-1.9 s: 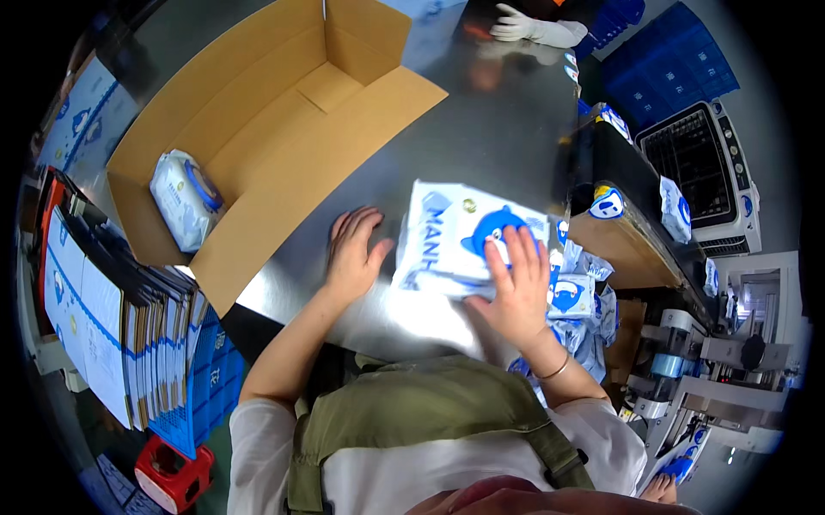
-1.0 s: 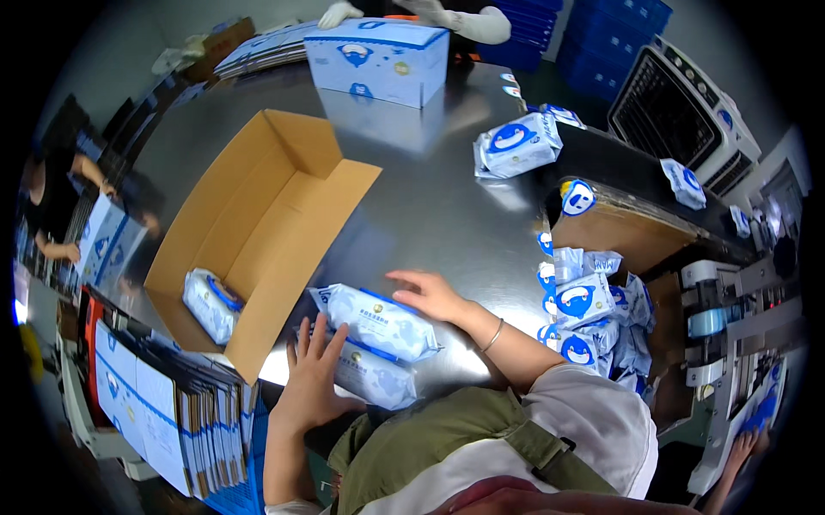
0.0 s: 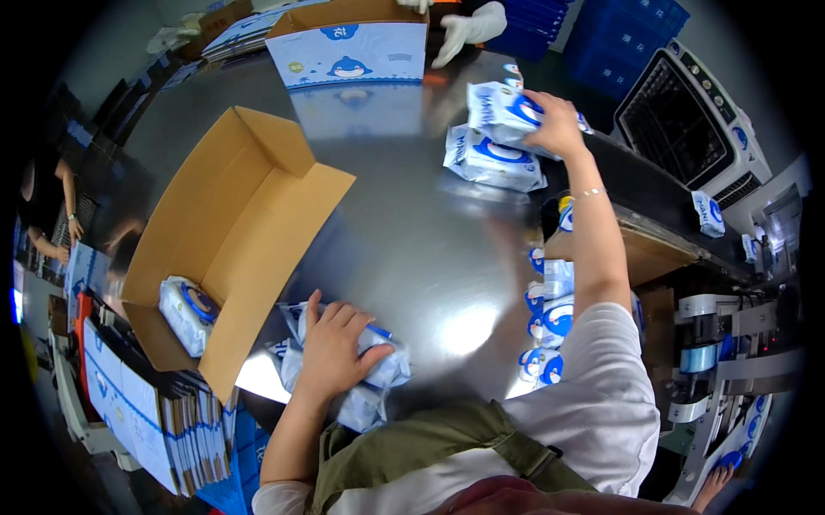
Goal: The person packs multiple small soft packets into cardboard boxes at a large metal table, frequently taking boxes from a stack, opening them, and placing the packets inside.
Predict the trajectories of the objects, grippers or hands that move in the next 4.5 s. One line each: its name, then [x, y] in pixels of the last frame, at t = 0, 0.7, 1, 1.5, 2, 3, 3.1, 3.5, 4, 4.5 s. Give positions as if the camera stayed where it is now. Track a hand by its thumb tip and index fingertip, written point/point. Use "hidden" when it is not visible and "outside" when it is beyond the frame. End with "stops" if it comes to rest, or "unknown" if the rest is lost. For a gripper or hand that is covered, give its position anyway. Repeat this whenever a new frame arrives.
blue printed cardboard box: [232, 245] [232, 245] [232, 245] [232, 245] [227, 232] [133, 258] [71, 303] stops
blue printed cardboard box: [125, 406] [125, 406] [125, 406] [125, 406] [125, 406] [122, 399] [124, 402] [119, 421] [194, 286] [287, 267]
blue wet wipes packet: [351, 341] [360, 335] [361, 323] [341, 331] [95, 279] [95, 279] [95, 279] hidden hidden hidden
blue wet wipes packet: [338, 389] [338, 389] [342, 367] [277, 378] [84, 292] [84, 292] [84, 292] hidden hidden hidden
blue wet wipes packet: [492, 162] [443, 289] [409, 264] [355, 344] [88, 300] [88, 300] [88, 300] hidden hidden hidden
blue wet wipes packet: [513, 116] [405, 270] [405, 268] outside [70, 360] [70, 360] [70, 360] hidden hidden hidden
left hand: [394, 349]/[370, 320] [385, 368]/[366, 330] [312, 388]/[313, 373] [322, 409]/[232, 357] [243, 276]/[215, 264] [157, 432]/[152, 454] [155, 433]/[153, 456] [132, 448]/[136, 461] [323, 424]/[305, 421] [166, 319]/[148, 264]
right hand: [532, 140]/[525, 95] [469, 271]/[465, 203] [434, 229]/[438, 209] [544, 223]/[511, 170] [304, 190]/[313, 172] [237, 305]/[223, 270] [253, 312]/[240, 289] [298, 351]/[276, 336] [261, 229]/[258, 228] [392, 243]/[409, 231]

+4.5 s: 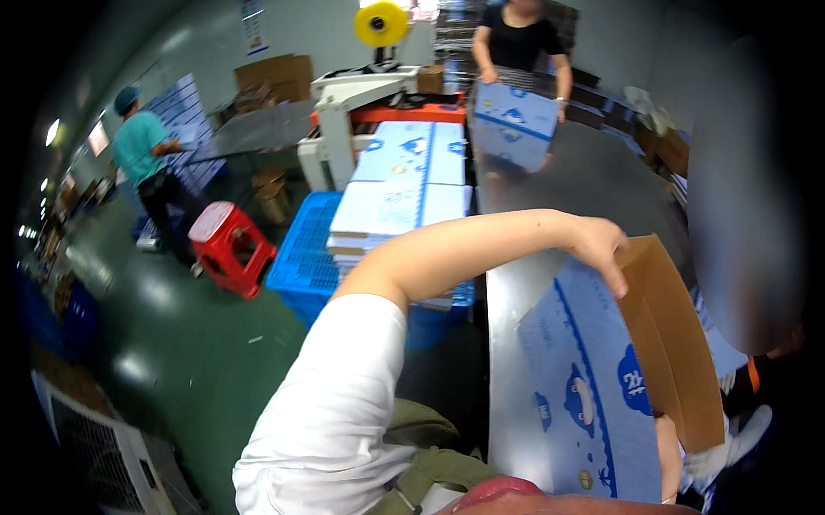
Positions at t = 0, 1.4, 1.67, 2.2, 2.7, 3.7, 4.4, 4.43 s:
blue printed cardboard box: [625, 373] [611, 361] [608, 365] [605, 335] [604, 333] [600, 330] [594, 348] [603, 349]
blue wet wipes packet: hidden hidden hidden hidden hidden [688, 482] [649, 329] [614, 325]
left hand: [614, 296]/[618, 254] [592, 402]/[600, 390] [593, 309]/[608, 281] [558, 251]/[549, 242] [539, 234]/[540, 234] [552, 246]/[544, 237] [581, 254]/[575, 253] [580, 255]/[575, 253]
right hand: [634, 436]/[642, 443] [565, 441]/[581, 421] [599, 423]/[600, 415] [573, 413]/[604, 385] [576, 413]/[604, 385] [672, 493]/[698, 471] [660, 356]/[651, 342] [631, 356]/[624, 347]

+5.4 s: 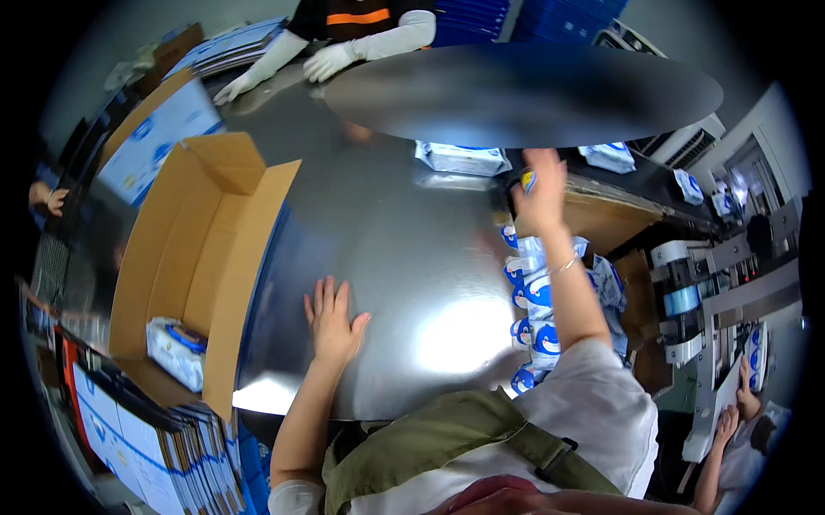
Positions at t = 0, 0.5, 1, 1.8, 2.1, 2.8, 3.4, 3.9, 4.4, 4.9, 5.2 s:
blue printed cardboard box: [200, 270] [200, 270] [200, 270] [200, 270] [200, 270] [200, 270] [200, 270] [200, 270] [200, 270] [200, 270] [189, 286]
blue wet wipes packet: [462, 157] [462, 157] [415, 295] [369, 372] [364, 386] [364, 386] [364, 386] [364, 386] [341, 405] [133, 332] [153, 365]
blue wet wipes packet: [606, 156] [493, 113] [395, 264] [366, 338] [371, 339] [373, 325] [362, 327] [361, 336] [350, 365] [112, 337] [144, 398]
blue wet wipes packet: hidden [580, 180] [580, 180] [580, 180] [580, 180] [580, 180] [459, 169] [416, 258] [360, 327] [183, 165] [214, 225]
blue wet wipes packet: hidden hidden hidden [698, 207] [698, 207] [592, 130] [448, 135] [418, 199] [385, 275] [225, 92] [230, 191]
left hand: [368, 314]/[345, 284] [367, 314]/[346, 288] [348, 334]/[334, 314] [347, 385]/[336, 325] [386, 390]/[365, 320] [411, 333]/[382, 309] [410, 330]/[383, 308] [378, 371]/[353, 335] [341, 402]/[326, 381] [144, 302]/[132, 294] [253, 335]/[214, 315]
right hand: [524, 190]/[529, 154] [518, 134]/[511, 94] [458, 285]/[425, 240] [354, 322]/[336, 295] [397, 269]/[398, 237] [582, 151]/[585, 108] [459, 155]/[443, 121] [435, 227]/[427, 174] [412, 251]/[390, 235] [262, 91]/[257, 69] [265, 215]/[271, 195]

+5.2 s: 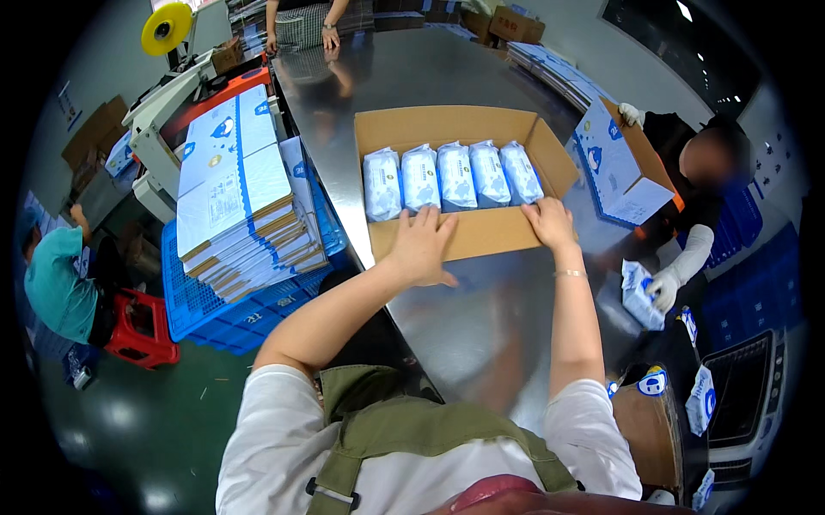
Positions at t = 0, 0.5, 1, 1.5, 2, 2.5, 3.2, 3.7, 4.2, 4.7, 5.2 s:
blue printed cardboard box: [462, 183] [440, 224] [316, 44] [316, 44] [316, 44] [316, 44] [316, 44] [316, 44] hidden hidden hidden
blue printed cardboard box: [232, 174] [232, 174] [236, 170] [276, 121] [483, 224] [500, 244] [582, 231] [501, 245] [472, 232] [473, 206] [462, 206]
left hand: [449, 254]/[447, 214] [371, 201]/[376, 166] [209, 212]/[184, 223] [258, 205]/[259, 212] [336, 194]/[315, 145] [425, 206]/[422, 172] [490, 278]/[496, 249] [460, 196]/[461, 170] [405, 155]/[395, 153] [400, 141]/[390, 136] [394, 137]/[382, 133]
right hand: [525, 211]/[535, 206] [482, 344]/[521, 319] [415, 238]/[422, 213] [481, 232]/[477, 216] [542, 274]/[557, 285] [602, 216]/[611, 205] [567, 341]/[574, 317] [531, 295]/[515, 283] [502, 292]/[511, 251] [512, 282]/[539, 253] [539, 318]/[552, 307]

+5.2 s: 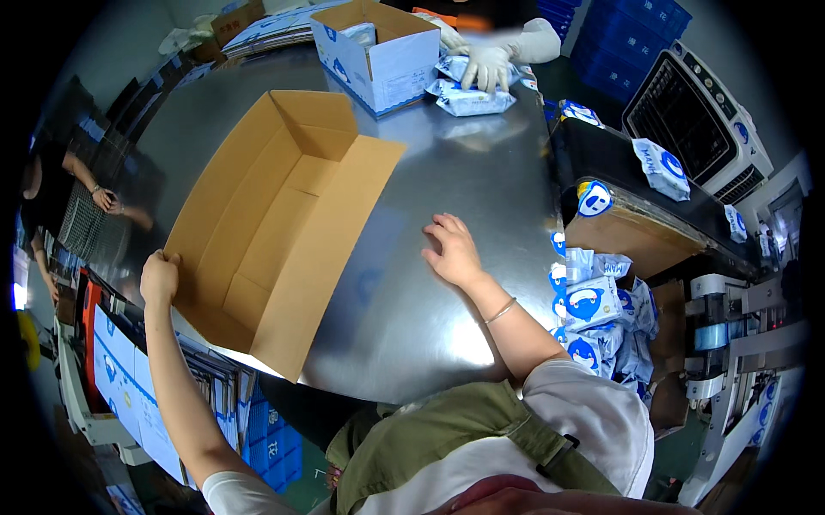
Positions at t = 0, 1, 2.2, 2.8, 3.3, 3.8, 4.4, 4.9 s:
blue printed cardboard box: [277, 232] [280, 234] [284, 219] [253, 231] stops
blue wet wipes packet: [661, 169] [523, 143] [207, 304] stops
blue wet wipes packet: hidden [516, 149] [516, 149] [516, 149] [516, 149] [455, 223] [428, 288] [387, 350]
blue wet wipes packet: hidden hidden [680, 226] [680, 226] [547, 124] [445, 172] [409, 246] [419, 292]
left hand: [174, 255]/[167, 259] [176, 253]/[169, 256] [167, 263]/[165, 252] [421, 317]/[396, 279] [419, 316]/[397, 284] [416, 321]/[389, 286] [397, 261]/[365, 242] [417, 290]/[397, 250]
right hand: [426, 250]/[427, 230] [521, 155]/[518, 124] [398, 270]/[393, 235] [444, 269]/[449, 234] [579, 153]/[571, 100] [507, 197]/[485, 153] [435, 261]/[421, 212] [444, 277]/[429, 251]

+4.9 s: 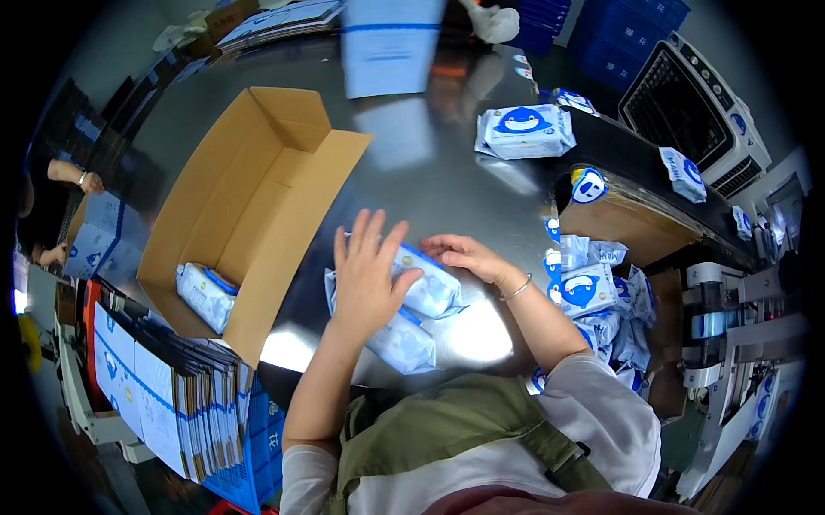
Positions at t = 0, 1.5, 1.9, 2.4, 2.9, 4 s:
blue printed cardboard box: [245, 219] [245, 219] [245, 219] [245, 219] [245, 219] [143, 283]
blue wet wipes packet: [387, 332] [387, 332] [387, 332] [356, 357] [199, 258] hidden
blue wet wipes packet: [412, 277] [403, 296] [406, 286] [414, 289] [227, 204] hidden
blue wet wipes packet: [525, 131] [495, 270] [517, 217] [454, 260] [254, 162] hidden
blue wet wipes packet: [683, 174] [504, 229] [536, 192] [430, 298] [190, 188] hidden
left hand: [411, 277]/[392, 237] [436, 300]/[412, 267] [358, 353]/[335, 329] [372, 355]/[346, 326] [220, 245]/[207, 248] [167, 423]/[159, 450]
right hand: [439, 263]/[423, 238] [518, 280]/[494, 233] [521, 193]/[528, 167] [509, 220]/[490, 192] [300, 118]/[298, 101] [261, 250]/[265, 219]

